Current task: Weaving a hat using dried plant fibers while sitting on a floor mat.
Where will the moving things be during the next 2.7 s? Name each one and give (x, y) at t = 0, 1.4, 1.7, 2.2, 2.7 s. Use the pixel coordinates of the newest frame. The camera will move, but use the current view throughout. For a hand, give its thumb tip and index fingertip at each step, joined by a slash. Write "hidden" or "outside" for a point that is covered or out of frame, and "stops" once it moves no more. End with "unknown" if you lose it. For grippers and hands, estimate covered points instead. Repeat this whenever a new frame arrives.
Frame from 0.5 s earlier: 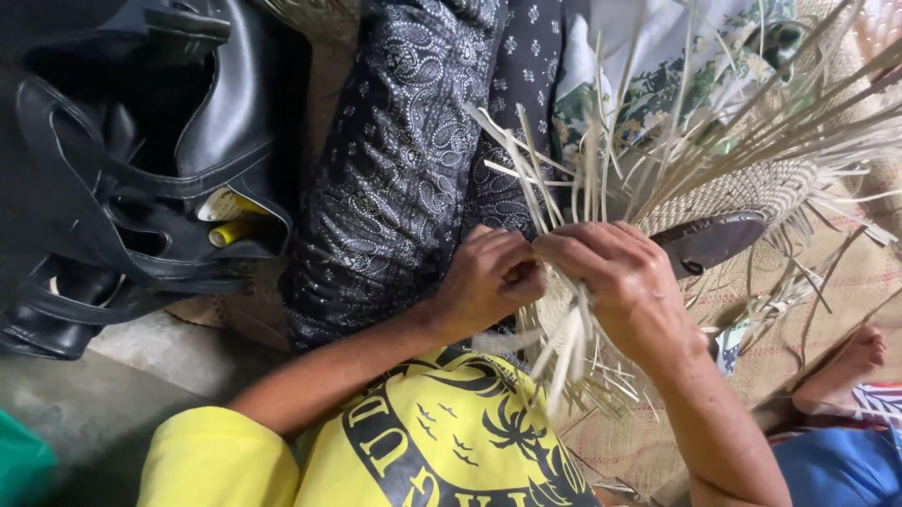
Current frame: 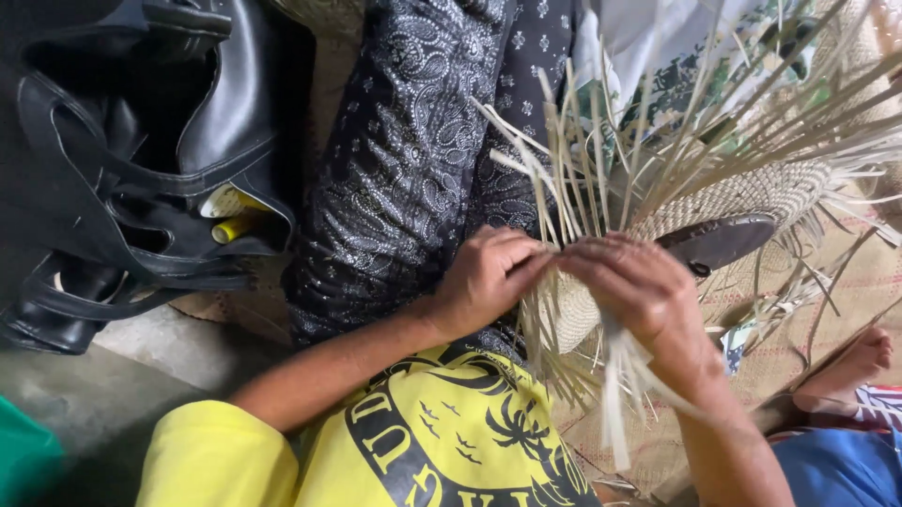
partly woven straw hat: (671, 228) (694, 232) (692, 232) (711, 236) (707, 236)
left hand: (549, 263)/(550, 268) (575, 271)/(570, 265) (581, 271)/(568, 270) (587, 271)/(579, 268) (596, 261)/(590, 261)
right hand: (571, 265)/(561, 260) (599, 263)/(587, 259) (598, 261)/(588, 247) (628, 256)/(603, 247) (636, 271)/(618, 266)

